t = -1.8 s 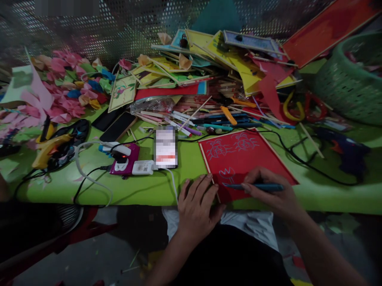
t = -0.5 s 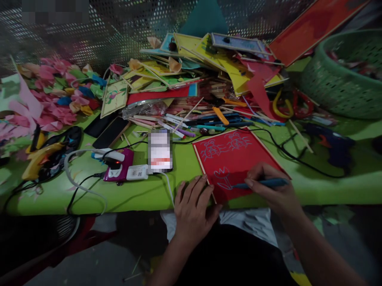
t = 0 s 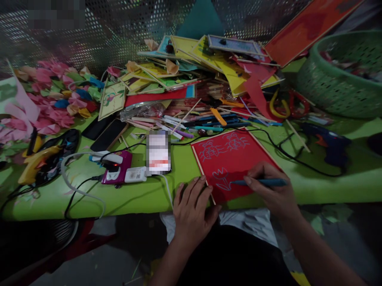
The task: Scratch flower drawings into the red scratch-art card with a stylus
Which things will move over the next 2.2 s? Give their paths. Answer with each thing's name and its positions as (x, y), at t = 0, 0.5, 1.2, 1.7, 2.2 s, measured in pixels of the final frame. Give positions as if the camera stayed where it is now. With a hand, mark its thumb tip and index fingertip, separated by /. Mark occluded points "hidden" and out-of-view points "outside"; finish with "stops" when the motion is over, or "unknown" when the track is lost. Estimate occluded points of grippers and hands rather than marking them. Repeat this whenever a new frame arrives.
blue stylus pen: (258, 183) (266, 181) (265, 186) stops
right hand: (243, 175)/(252, 183) (250, 171)/(260, 180) (248, 178)/(258, 187) (245, 182)/(254, 191) (250, 179)/(258, 185)

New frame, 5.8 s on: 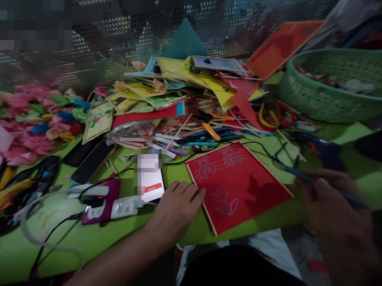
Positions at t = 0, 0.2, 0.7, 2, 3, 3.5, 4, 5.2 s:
blue stylus pen: (322, 187) (305, 176) (277, 176) (274, 176) (278, 177) (276, 176) (276, 168) (273, 172)
right hand: (308, 176)/(310, 176) (288, 174)/(287, 168) (262, 176)/(267, 178) (258, 175)/(263, 177) (261, 177)/(268, 180) (260, 175)/(266, 178) (261, 170)/(265, 171) (258, 172)/(263, 174)

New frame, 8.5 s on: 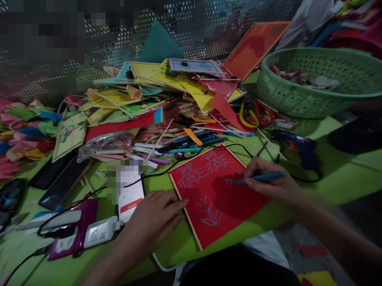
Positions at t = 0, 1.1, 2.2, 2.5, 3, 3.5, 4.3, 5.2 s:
blue stylus pen: (258, 179) (255, 180) (258, 167) (256, 171) (253, 176) (253, 177) (249, 177) (255, 177)
right hand: (244, 180)/(249, 182) (241, 183)/(246, 184) (244, 170)/(243, 166) (244, 173)/(242, 172) (239, 177)/(245, 178) (238, 179)/(243, 179) (236, 178)/(241, 179) (242, 176)/(247, 179)

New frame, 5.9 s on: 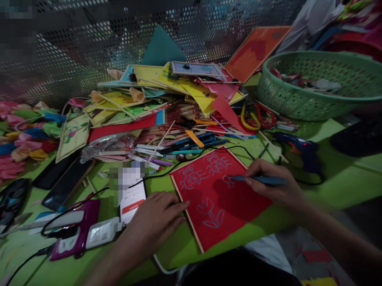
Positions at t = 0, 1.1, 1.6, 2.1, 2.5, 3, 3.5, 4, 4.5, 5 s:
blue stylus pen: (258, 180) (266, 183) (266, 183) (266, 184) (266, 185) (265, 186) (263, 188) (260, 186) (259, 187) (253, 186)
right hand: (244, 178)/(250, 182) (250, 181)/(255, 185) (251, 181)/(257, 184) unknown

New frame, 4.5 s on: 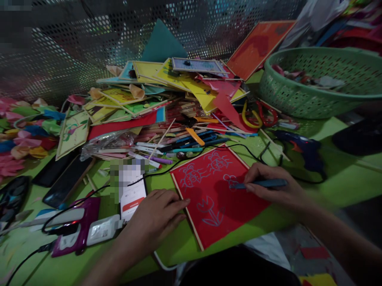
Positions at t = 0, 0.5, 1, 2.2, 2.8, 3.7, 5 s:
blue stylus pen: (260, 185) (254, 184) (253, 181) (275, 182) (268, 184) (272, 185) (267, 182)
right hand: (245, 186)/(249, 188) (241, 187)/(243, 187) (241, 183)/(245, 185) (260, 181)/(264, 182) (252, 186)/(257, 188) (254, 183)/(262, 187) (252, 181)/(258, 184)

